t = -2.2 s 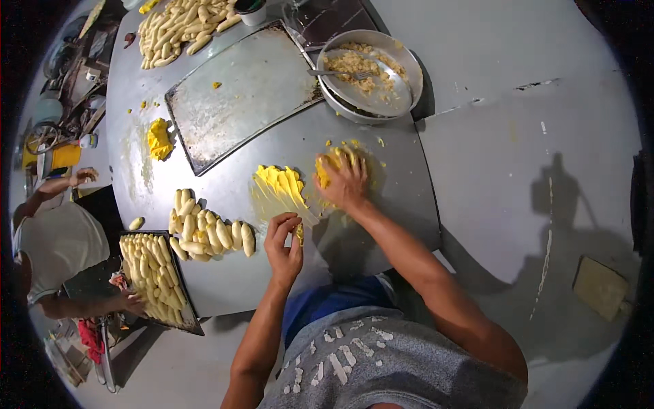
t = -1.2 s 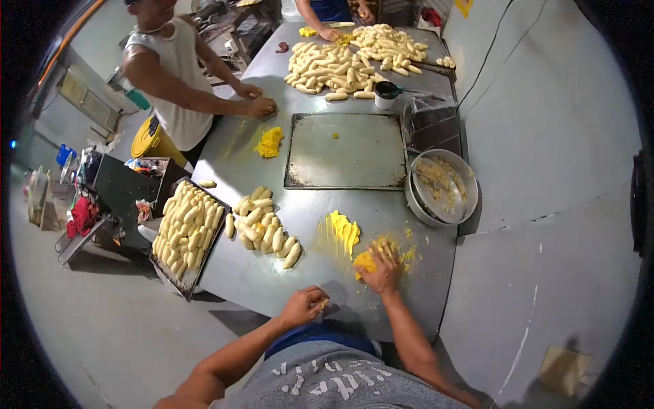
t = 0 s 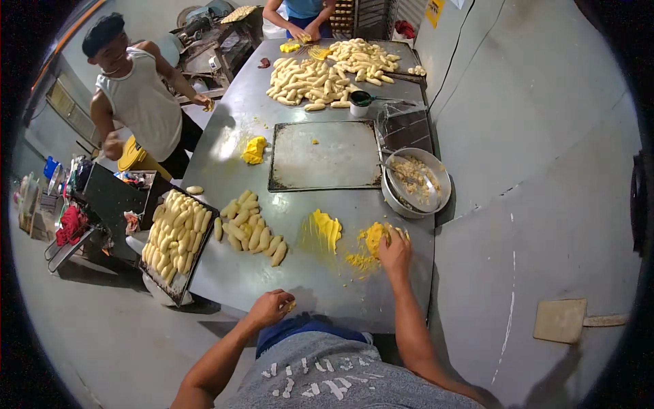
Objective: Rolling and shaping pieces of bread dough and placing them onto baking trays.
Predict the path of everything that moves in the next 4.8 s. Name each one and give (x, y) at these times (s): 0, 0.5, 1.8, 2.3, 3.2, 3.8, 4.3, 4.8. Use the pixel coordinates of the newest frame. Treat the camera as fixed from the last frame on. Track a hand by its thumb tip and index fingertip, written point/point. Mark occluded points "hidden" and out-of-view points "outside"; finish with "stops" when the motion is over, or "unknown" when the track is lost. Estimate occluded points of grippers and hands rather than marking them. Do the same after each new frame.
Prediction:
lump of crumbly yellow filling: (377, 239) (377, 240) (382, 241) (382, 241) (382, 241) (382, 241) (378, 236) (385, 225)
left hand: (293, 305)/(292, 301) (245, 280)/(253, 271) (238, 269)/(243, 264) (241, 284)/(244, 278) (236, 284)/(239, 278) (257, 280)/(261, 272) (284, 296)/(287, 288) (291, 303)/(291, 294)
right hand: (381, 241)/(388, 227) (383, 244)/(389, 228) (350, 277)/(358, 272) (331, 285)/(341, 279) (307, 263)/(320, 256) (342, 277)/(351, 270) (367, 243)/(383, 230) (376, 218)/(383, 211)

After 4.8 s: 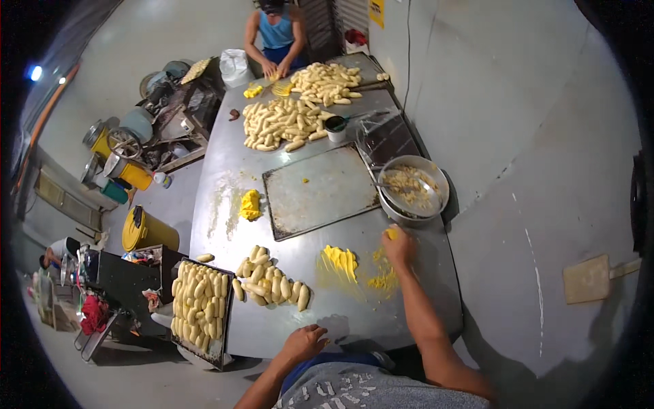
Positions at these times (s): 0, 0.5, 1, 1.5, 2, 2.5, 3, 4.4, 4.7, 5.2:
lump of crumbly yellow filling: (392, 237) (390, 275) (394, 250) (393, 247) (392, 246) (397, 244) (389, 247) (343, 288) (245, 306) (178, 320)
left hand: (326, 341)/(324, 332) (321, 342)/(320, 333) (321, 343)/(319, 334) (313, 347)/(311, 338) (283, 374)/(281, 361) (297, 359)/(293, 351) (293, 355)/(289, 346) (288, 332)/(292, 329) (220, 305)/(245, 303) (168, 312)/(176, 305)
right hand: (382, 235)/(386, 225) (405, 263)/(391, 255) (398, 263)/(412, 244) (393, 256)/(401, 238) (395, 249)/(402, 231) (387, 247)/(396, 227) (380, 250)/(388, 234) (366, 274)/(350, 264) (261, 307)/(252, 289) (185, 322)/(186, 306)

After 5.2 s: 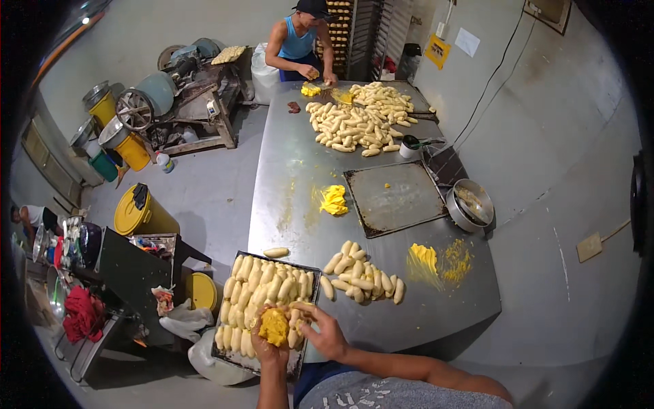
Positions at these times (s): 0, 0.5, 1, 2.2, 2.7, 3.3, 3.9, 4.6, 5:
lump of crumbly yellow filling: (274, 326) (332, 307) (402, 251) (455, 253) stops
baking tray full of dough rolls: (266, 310) (266, 310) (266, 310) (263, 317) (267, 293) (273, 266) (269, 261) stops
pale dough roll: (276, 253) (276, 253) (276, 253) (270, 254) (354, 220) (389, 237) (433, 250) (438, 252) (438, 252)
left hand: (256, 317)/(267, 306) (331, 325)/(305, 293) (295, 345)/(292, 333) (237, 371)/(249, 373) (244, 354)/(243, 351) (235, 315)/(238, 319) (219, 330)/(220, 329) (219, 348)/(221, 349) (220, 342)/(223, 343)
right hand: (297, 327)/(294, 306) (343, 287)/(322, 291) (417, 250)/(406, 241) (279, 254)/(273, 249) (351, 228)/(354, 217) (393, 245)/(397, 236) (411, 251)/(425, 240) (401, 255)/(403, 242) (482, 239)/(489, 229)

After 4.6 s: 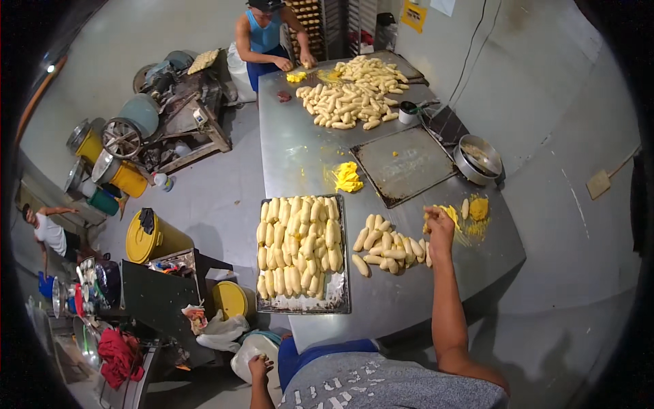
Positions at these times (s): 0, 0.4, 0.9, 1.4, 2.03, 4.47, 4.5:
pale dough roll: (465, 209) (465, 209) (465, 209) (465, 209) (465, 209) (465, 222) (463, 223)
left hand: (264, 355)/(266, 355) (264, 348)/(266, 349) (265, 354)/(268, 355) (265, 358)/(267, 360) (264, 340)/(267, 341) (416, 286)/(408, 286) (415, 288)/(407, 288)
right hand: (427, 220)/(426, 206) (498, 190)/(503, 180) (463, 211)/(473, 206) (510, 190)/(524, 181) (452, 271)/(463, 262) (454, 215)/(461, 207) (453, 215)/(460, 207)

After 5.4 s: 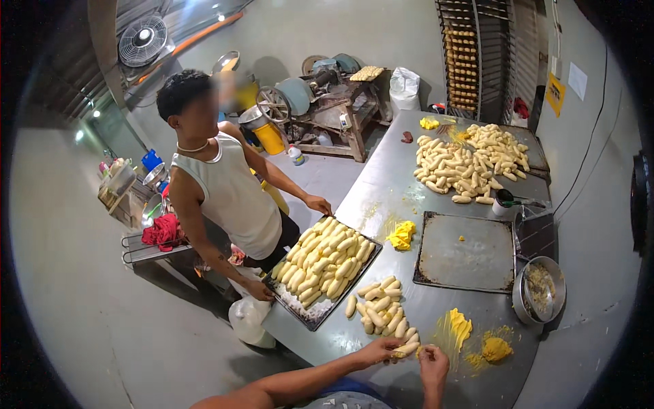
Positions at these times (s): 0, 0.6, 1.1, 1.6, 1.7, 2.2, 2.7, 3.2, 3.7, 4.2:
pale dough roll: (406, 350) (403, 343) (394, 344) (377, 332) (373, 330) (356, 318) (361, 313) (362, 320) (356, 325) (361, 316)
left hand: (401, 354)/(408, 348) (399, 345)/(403, 353) (396, 351)/(399, 355) (375, 339)/(379, 328) (373, 337)/(376, 328) (360, 325)/(363, 317) (363, 320)/(366, 314) (362, 329)/(366, 322) (355, 333)/(360, 325) (362, 321)/(367, 317)
right hand: (422, 352)/(426, 348) (435, 343)/(440, 336) (434, 348)/(439, 342) (409, 343)/(416, 336) (405, 343)/(411, 336) (382, 351)/(391, 344) (377, 354)/(390, 347) (372, 359)/(386, 352) (370, 355)/(384, 348) (383, 357)/(395, 350)

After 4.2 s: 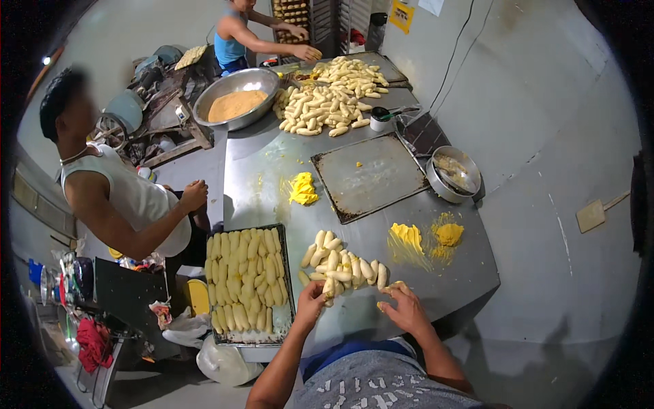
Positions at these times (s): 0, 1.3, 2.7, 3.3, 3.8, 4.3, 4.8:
pale dough roll: (328, 288) (425, 242) (265, 263) (250, 236) (232, 189) (254, 175) (254, 175)
pale dough roll: hidden hidden (306, 243) (306, 243) (253, 188) (262, 186) (262, 186)
pale dough roll: hidden hidden hidden hidden hidden (315, 261) (278, 219)
pale dough roll: hidden hidden hidden hidden hidden (321, 248) (315, 218)
left hand: (331, 292)/(331, 286) (386, 260)/(386, 257) (282, 276)/(283, 270) (271, 256)/(269, 249) (241, 203)/(233, 196) (314, 264)/(307, 259) (280, 221)/(271, 213)
right hand: (381, 306)/(384, 293) (437, 269)/(435, 260) (310, 253)/(304, 242) (311, 250)/(310, 243) (256, 193)/(263, 185) (325, 248)/(323, 238) (313, 225)/(315, 217)

